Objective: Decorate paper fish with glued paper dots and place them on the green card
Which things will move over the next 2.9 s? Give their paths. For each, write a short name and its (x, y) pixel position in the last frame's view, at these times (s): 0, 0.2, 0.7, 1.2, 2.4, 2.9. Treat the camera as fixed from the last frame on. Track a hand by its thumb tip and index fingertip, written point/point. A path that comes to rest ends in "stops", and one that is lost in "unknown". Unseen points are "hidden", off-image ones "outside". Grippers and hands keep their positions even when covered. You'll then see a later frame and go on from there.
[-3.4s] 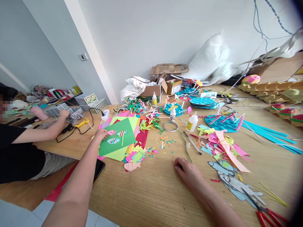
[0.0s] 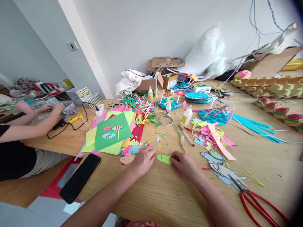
lime green paper fish: (165, 159) (166, 158) (164, 157) (162, 153) stops
large glue bottle with yellow label: (187, 116) (187, 116) (187, 116) (187, 116) (188, 120) (182, 173)
left hand: (153, 156)/(158, 156) (157, 163)/(161, 163) (159, 164)/(163, 165) (160, 163)/(164, 163) (151, 151)/(154, 146) (179, 170)/(179, 159)
right hand: (174, 159)/(171, 161) (174, 158)/(171, 159) (170, 159)/(168, 162) (188, 143)/(187, 140) (183, 126)/(185, 122) (180, 174)/(172, 168)

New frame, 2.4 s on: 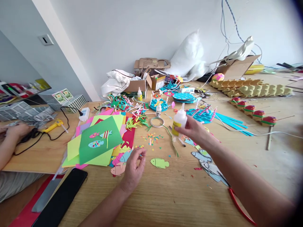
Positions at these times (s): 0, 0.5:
large glue bottle with yellow label: (179, 122) (178, 179)
left hand: (145, 158)/(148, 152) (175, 178)/(174, 165)
right hand: (175, 128)/(176, 124) (177, 182)/(167, 174)

